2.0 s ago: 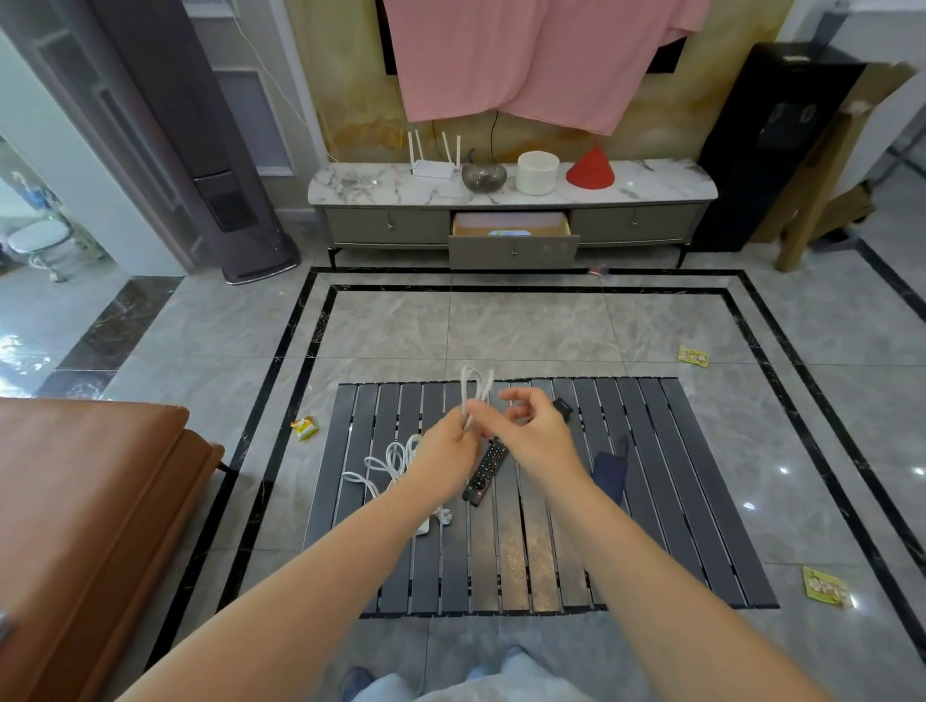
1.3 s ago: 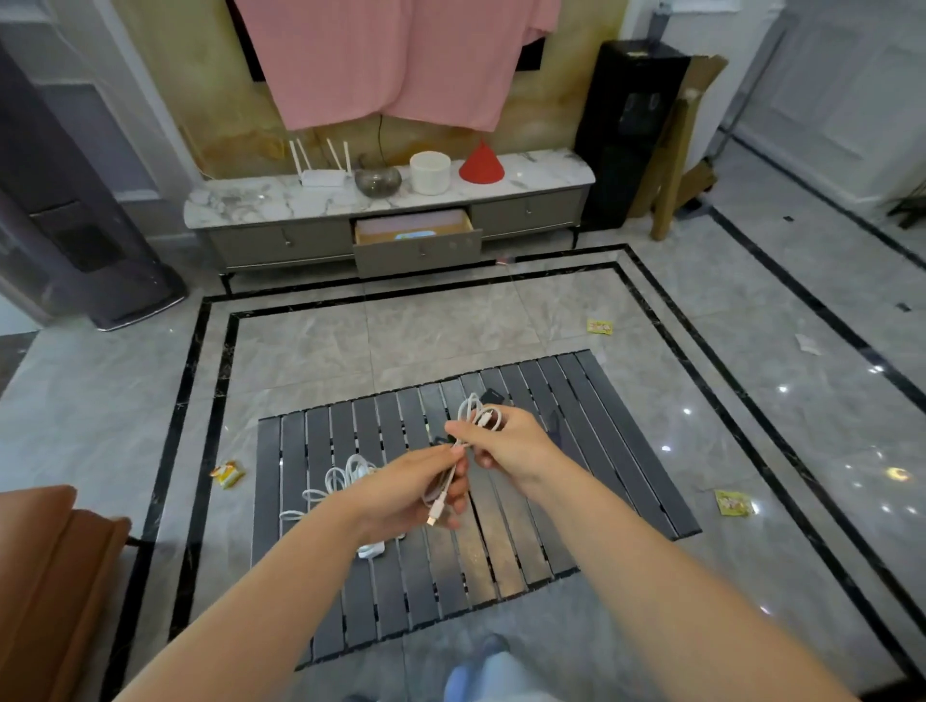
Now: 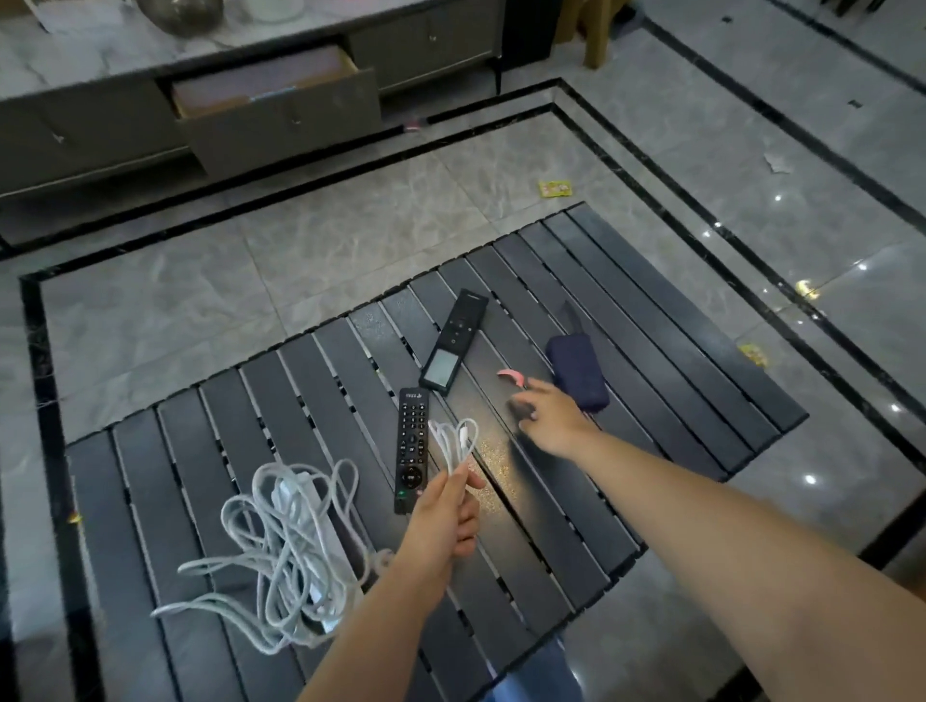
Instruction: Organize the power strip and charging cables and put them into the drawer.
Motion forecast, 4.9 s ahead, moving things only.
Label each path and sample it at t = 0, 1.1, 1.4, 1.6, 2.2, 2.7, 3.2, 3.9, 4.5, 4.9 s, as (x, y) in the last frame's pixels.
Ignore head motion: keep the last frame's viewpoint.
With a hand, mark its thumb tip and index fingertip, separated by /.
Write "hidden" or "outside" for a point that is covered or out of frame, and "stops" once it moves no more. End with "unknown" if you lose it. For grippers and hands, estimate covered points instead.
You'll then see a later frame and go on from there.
thin white charging cable: (454, 460) (326, 444) outside hidden hidden hidden hidden hidden hidden hidden
small pink cable tie: (512, 378) (382, 332) (40, 387) hidden hidden hidden hidden hidden hidden hidden
left hand: (467, 467)/(481, 488) (344, 459)/(406, 486) (31, 644)/outside unknown
right hand: (525, 424)/(515, 408) (401, 368)/(396, 368) (118, 423)/(108, 408) unknown

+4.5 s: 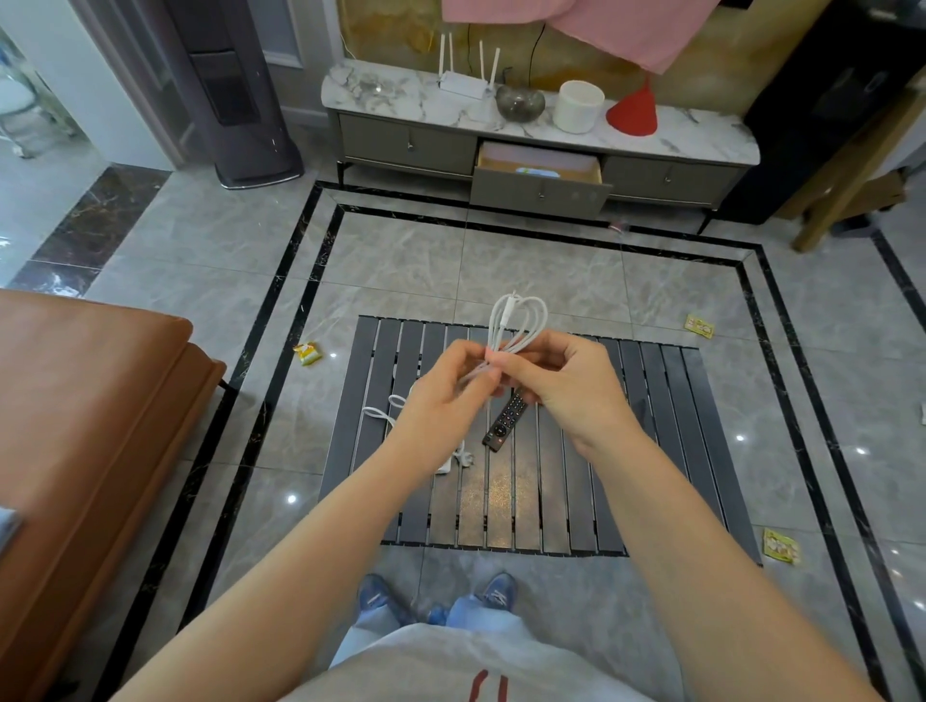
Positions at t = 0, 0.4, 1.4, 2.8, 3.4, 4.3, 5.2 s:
thin white charging cable: (502, 344) (487, 340) (480, 321) (480, 351) (500, 368) (518, 403) (471, 434)
small pink cable tie: (489, 356) (476, 354) (474, 333) (484, 349) (497, 371) hidden hidden
left hand: (494, 368)/(499, 366) (474, 356)/(487, 369) (474, 327)/(485, 338) (473, 351)/(497, 357) (495, 394)/(504, 402) (434, 470)/(428, 449) (415, 410)/(401, 430)
right hand: (490, 357)/(499, 354) (483, 359)/(487, 349) (494, 341)/(492, 336) (499, 344)/(521, 356) (487, 345)/(477, 357) (498, 379)/(502, 386) (447, 405)/(466, 430)

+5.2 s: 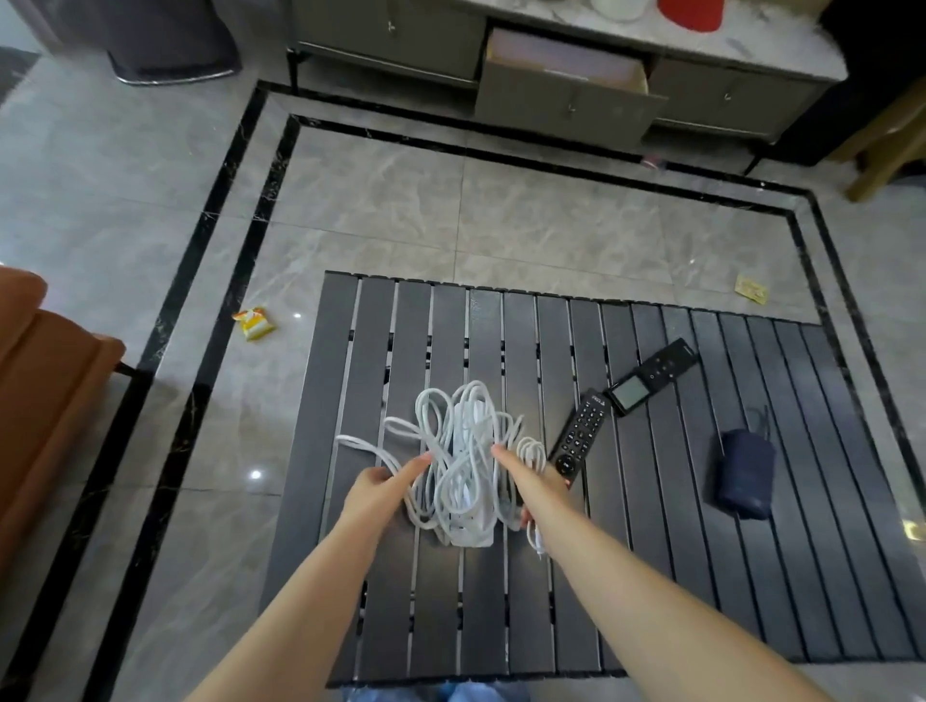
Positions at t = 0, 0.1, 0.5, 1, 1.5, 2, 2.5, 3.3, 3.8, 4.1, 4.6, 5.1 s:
thin white charging cable: (532, 485) (529, 483) (535, 533) (479, 514) outside hidden hidden hidden outside outside outside outside
white power strip with cord: (463, 463) (462, 463) (471, 471) (413, 505) outside hidden hidden hidden outside outside outside outside
left hand: (437, 451)/(405, 474) (452, 440)/(424, 458) (513, 451)/(457, 456) (447, 482)/(449, 480) (281, 599)/(368, 604) unknown
right hand: (492, 438)/(515, 469) (487, 434)/(512, 458) (474, 465)/(487, 451) (421, 521)/(412, 478) outside/(286, 595) unknown

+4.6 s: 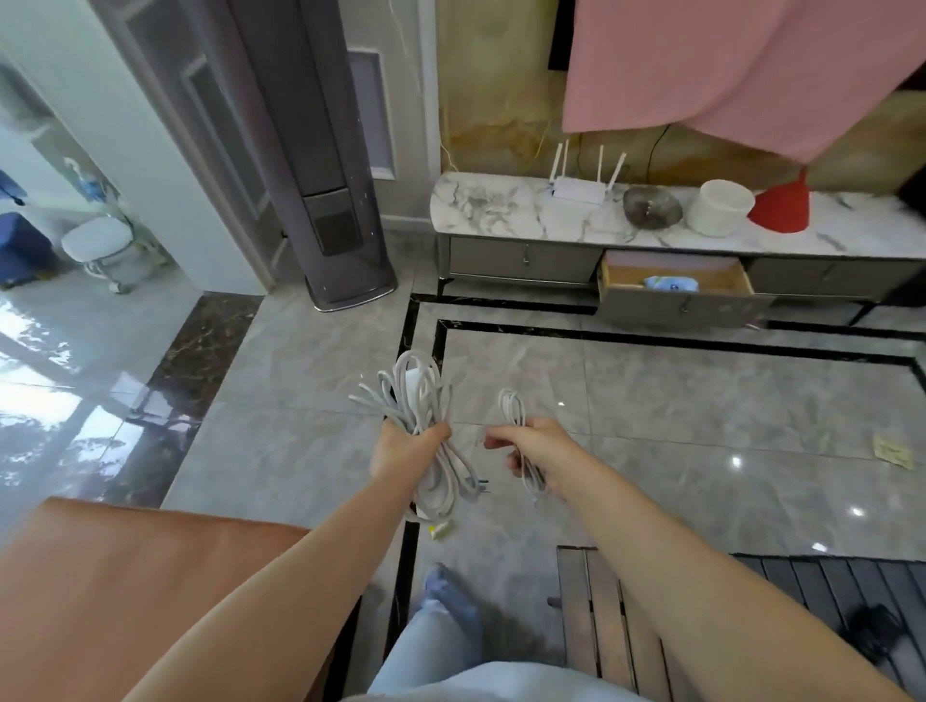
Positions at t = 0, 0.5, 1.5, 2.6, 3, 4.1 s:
thin white charging cable: (519, 439) (563, 301) (567, 185) (519, 254) (520, 260) (506, 261)
white power strip with cord: (420, 431) (432, 298) (482, 180) (483, 196) (478, 232) (486, 272)
left hand: (451, 430)/(430, 423) (459, 293)/(440, 305) (499, 174)/(484, 183) (494, 192)/(484, 195) (487, 226)/(485, 231) (499, 276)/(496, 269)
right hand: (488, 433)/(492, 440) (538, 292)/(536, 296) (554, 182)/(550, 182) (510, 248)/(508, 255) (506, 257)/(509, 262) (492, 259)/(493, 266)

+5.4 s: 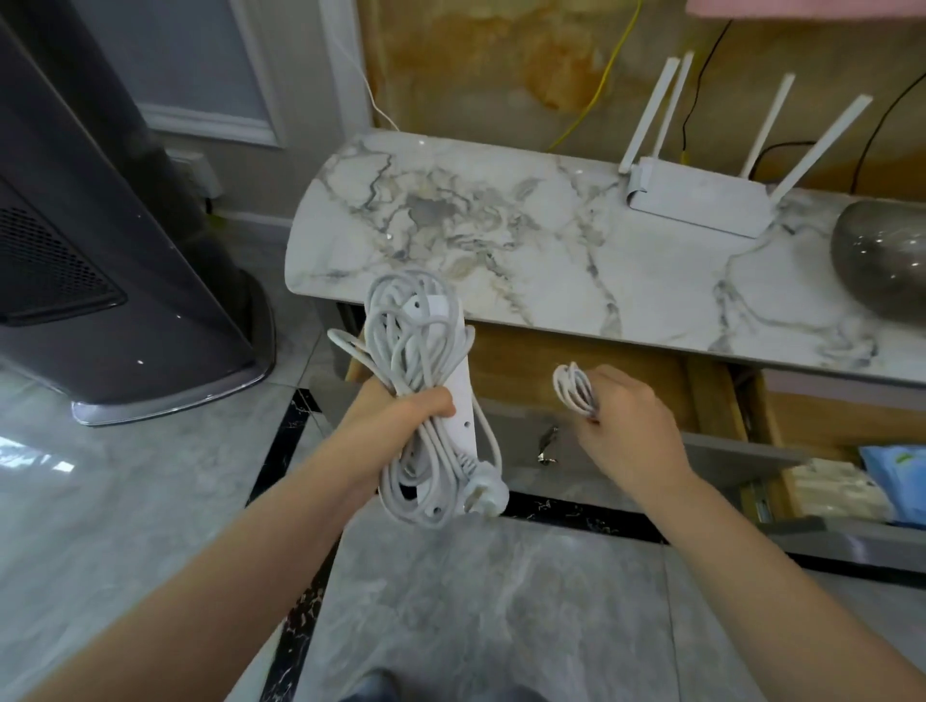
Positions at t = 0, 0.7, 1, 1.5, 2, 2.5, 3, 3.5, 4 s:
thin white charging cable: (577, 392) (625, 463) (628, 466) (562, 419) (489, 401) (496, 392) (469, 390) (392, 448) hidden
white power strip with cord: (424, 395) (470, 400) (446, 368) (452, 379) (441, 361) (439, 370) (425, 362) stops
grey-fronted wooden drawer: (550, 427) (545, 456) (546, 447) (546, 436) stops
left hand: (452, 407)/(446, 386) (460, 415)/(491, 367) (447, 367)/(461, 339) (445, 410)/(479, 349) (417, 381)/(449, 331) (414, 403)/(426, 327) (382, 366)/(385, 318) (340, 351)/(355, 334) (331, 355)/(352, 347)
right hand: (583, 410)/(576, 409) (610, 490)/(580, 489) (613, 491)/(580, 490) (555, 442)/(533, 441) (460, 408)/(465, 395) (482, 409)/(464, 418) (432, 404)/(444, 398) (419, 440)/(391, 443) (420, 449)/(385, 459)

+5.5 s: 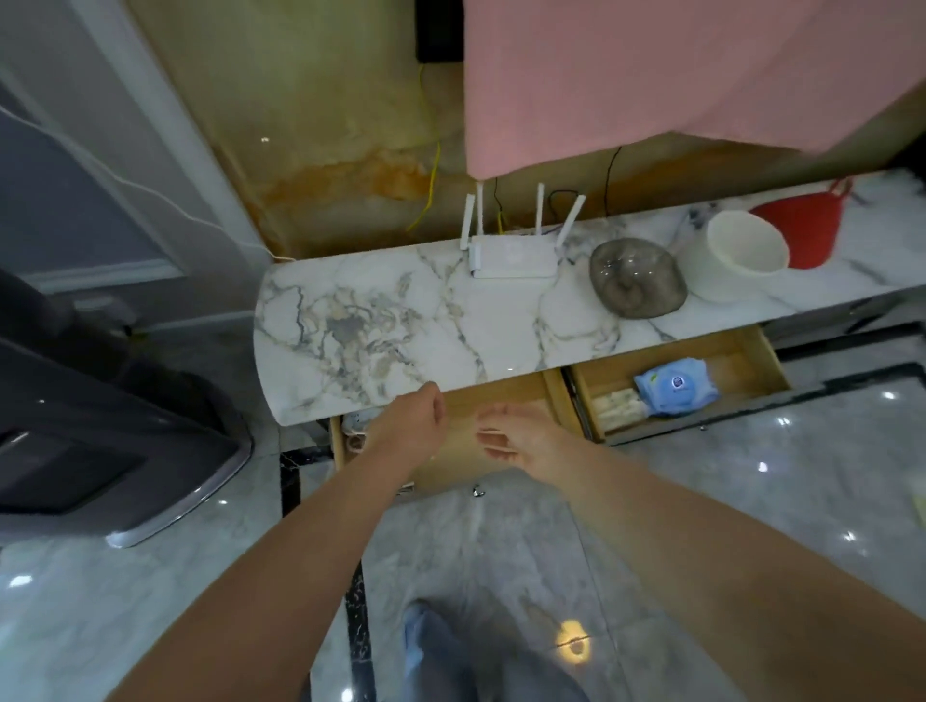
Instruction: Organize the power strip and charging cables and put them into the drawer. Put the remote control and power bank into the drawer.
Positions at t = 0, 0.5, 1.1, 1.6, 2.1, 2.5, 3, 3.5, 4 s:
left hand: (440, 408)/(440, 412) (670, 438)/(658, 449) outside outside outside outside outside outside outside
right hand: (475, 424)/(476, 421) (687, 491)/(699, 486) outside outside outside outside outside outside outside

